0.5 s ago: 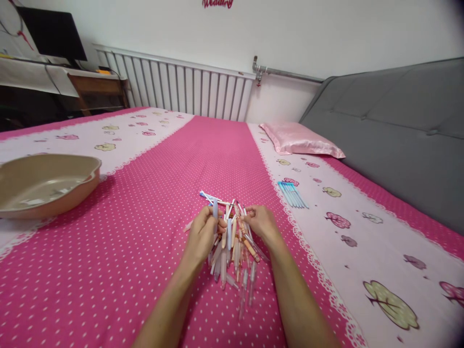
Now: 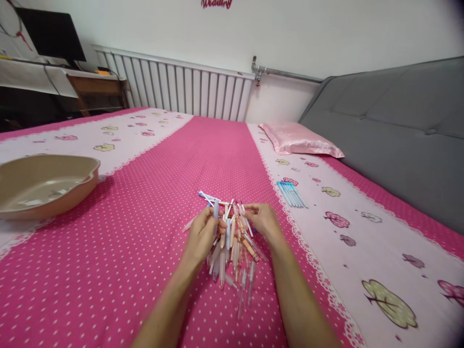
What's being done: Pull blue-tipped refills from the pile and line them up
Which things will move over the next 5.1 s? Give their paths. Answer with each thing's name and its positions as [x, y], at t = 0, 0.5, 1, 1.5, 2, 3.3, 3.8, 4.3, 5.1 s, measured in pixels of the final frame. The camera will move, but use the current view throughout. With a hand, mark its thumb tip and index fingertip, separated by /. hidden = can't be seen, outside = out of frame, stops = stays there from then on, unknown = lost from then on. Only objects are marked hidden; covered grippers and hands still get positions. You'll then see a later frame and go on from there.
pale lavender pen barrel: [216, 212] [216, 211] [221, 213] [226, 217] [227, 219] [209, 206] [180, 204] [189, 212] [197, 216]
white pen refill: [246, 221] [250, 212] [258, 186] [254, 184] [251, 187] [210, 195] [179, 192] [192, 204] hidden
left hand: [221, 222]/[222, 217] [221, 222]/[222, 217] [221, 222]/[227, 221] [223, 227]/[230, 229] [223, 228]/[231, 230] [210, 217]/[216, 211] [184, 212]/[188, 206] [199, 216]/[198, 219] [202, 218]/[199, 221]
right hand: [243, 212]/[242, 208] [246, 199]/[242, 196] [250, 189]/[242, 191] [249, 192]/[272, 159] [246, 194]/[268, 160] [243, 196]/[241, 176] [233, 206]/[226, 195] [229, 210]/[223, 198] [226, 211]/[221, 201]

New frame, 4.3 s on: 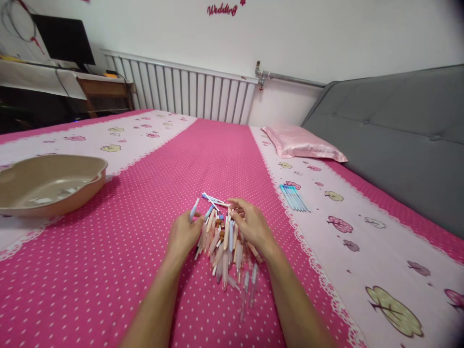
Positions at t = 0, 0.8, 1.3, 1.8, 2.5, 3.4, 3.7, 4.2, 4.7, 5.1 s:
pale lavender pen barrel: [193, 213] [201, 217] [201, 216] [198, 210] [229, 213] [232, 218] stops
white pen refill: [196, 205] hidden hidden hidden [232, 207] hidden hidden hidden hidden hidden
blue gradient pen top section: [209, 212] [207, 212] [208, 211] [215, 201] [255, 189] [243, 195] [243, 195] [242, 195] stops
left hand: [203, 217]/[202, 219] [206, 219]/[202, 222] [206, 217]/[200, 221] [209, 209]/[207, 215] [235, 217]/[236, 225] [237, 220]/[243, 228] [235, 220]/[243, 226] [234, 219]/[244, 224] [234, 218]/[244, 222] [235, 218]/[240, 227]
right hand: [232, 211]/[226, 200] [230, 213]/[225, 202] [231, 213]/[226, 202] [229, 210]/[226, 200] [252, 189]/[248, 192] [241, 197]/[239, 197] [240, 198]/[238, 198] [239, 200]/[237, 198] [237, 202]/[235, 201] [233, 207]/[234, 202]

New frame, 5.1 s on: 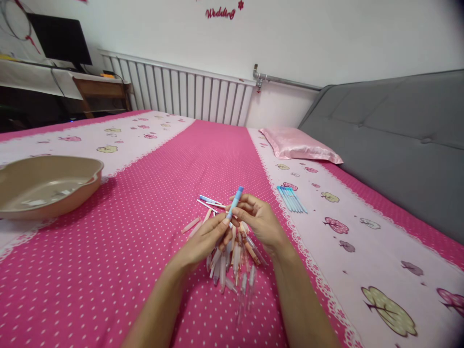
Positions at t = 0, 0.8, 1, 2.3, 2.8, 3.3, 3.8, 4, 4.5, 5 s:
pale lavender pen barrel: [228, 219] [223, 239] [223, 240] [228, 240] [227, 240] [228, 239] [229, 241] [233, 243] stops
left hand: [233, 220]/[238, 229] [232, 219]/[240, 235] [232, 219]/[239, 242] [235, 222]/[240, 237] [235, 222]/[243, 236] [236, 223]/[243, 237] [237, 225]/[241, 240] [240, 228]/[243, 239] [242, 228]/[247, 237] [239, 227]/[243, 249]
right hand: [231, 209]/[232, 204] [233, 210]/[230, 204] [234, 211]/[229, 202] [234, 208]/[231, 198] [235, 214]/[231, 198] [237, 207]/[230, 196] [234, 219]/[230, 201] [232, 218]/[229, 202] [231, 217]/[227, 202] [238, 219]/[225, 203]

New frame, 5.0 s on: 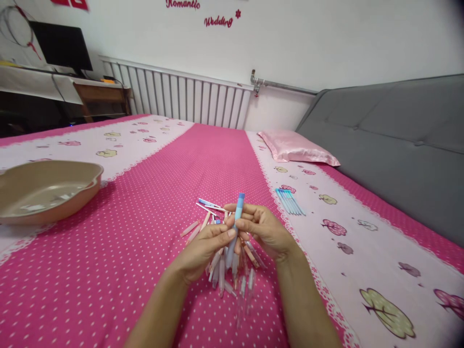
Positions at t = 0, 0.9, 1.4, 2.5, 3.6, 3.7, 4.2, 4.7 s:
pale lavender pen barrel: [232, 246] [228, 243] [227, 240] [231, 238] [229, 237] [227, 233] [213, 220] [213, 221]
blue gradient pen top section: [239, 206] [233, 204] [228, 204] [245, 213] [236, 206] [231, 202] [203, 190] [203, 190]
small blue pen topper: hidden [255, 235] [255, 236] [254, 198] [240, 194] [233, 189] [197, 175] [198, 175]
left hand: [237, 230]/[241, 252] [240, 227]/[242, 233] [238, 227]/[238, 221] [243, 233]/[240, 244] [239, 228]/[243, 224] [236, 226]/[240, 218] [218, 209]/[215, 203] [218, 209]/[215, 203]
right hand: [236, 222]/[224, 206] [235, 216]/[233, 204] [260, 238]/[256, 234] [257, 197]/[257, 195] [243, 211]/[245, 195] [237, 218]/[239, 204] [215, 239]/[220, 228] [211, 234]/[216, 225]

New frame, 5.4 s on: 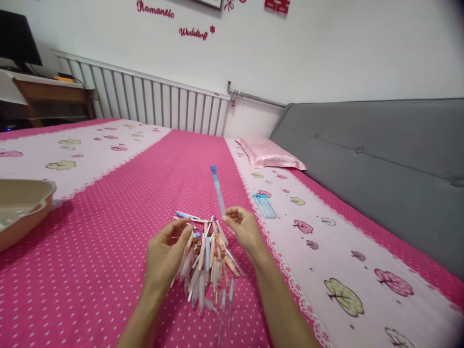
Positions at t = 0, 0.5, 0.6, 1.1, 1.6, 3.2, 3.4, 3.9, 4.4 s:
pale lavender pen barrel: [221, 203] [279, 197] [284, 200] [281, 208] [278, 209] hidden [275, 208] [273, 213] [273, 213]
blue gradient pen top section: [216, 180] [276, 182] [281, 186] [278, 196] [273, 200] hidden [268, 199] [267, 203] [267, 203]
small blue pen topper: [213, 169] [274, 176] [279, 180] [276, 190] [271, 194] hidden [266, 195] [265, 198] [265, 198]
left hand: [194, 226]/[190, 219] [193, 227]/[188, 223] [193, 227]/[188, 223] [194, 227]/[189, 224] [194, 229]/[189, 226] [193, 228]/[188, 225] [193, 228]/[189, 226] [175, 225]/[171, 224] [162, 226]/[161, 224]
right hand: [223, 217]/[226, 214] [279, 210]/[280, 208] [284, 211]/[286, 210] [284, 214]/[286, 214] [283, 211]/[286, 209] unknown

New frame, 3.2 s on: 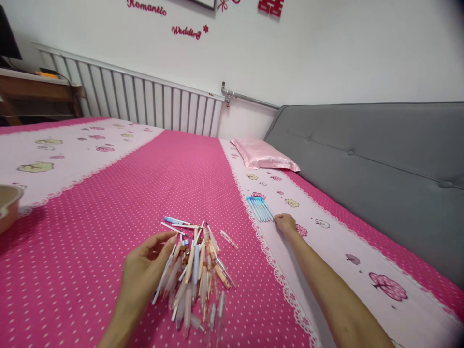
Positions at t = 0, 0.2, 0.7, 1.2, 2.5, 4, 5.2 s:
pale lavender pen barrel: [196, 264] [196, 264] [196, 264] [196, 264] [197, 271] [179, 246] [176, 247]
white pen refill: hidden hidden hidden hidden [201, 237] [199, 204] [182, 232]
left hand: [178, 239]/[175, 235] [179, 238]/[175, 235] [157, 236]/[155, 233] [143, 237]/[144, 233] [202, 264]/[198, 265] [185, 247]/[185, 241] [180, 249]/[184, 241]

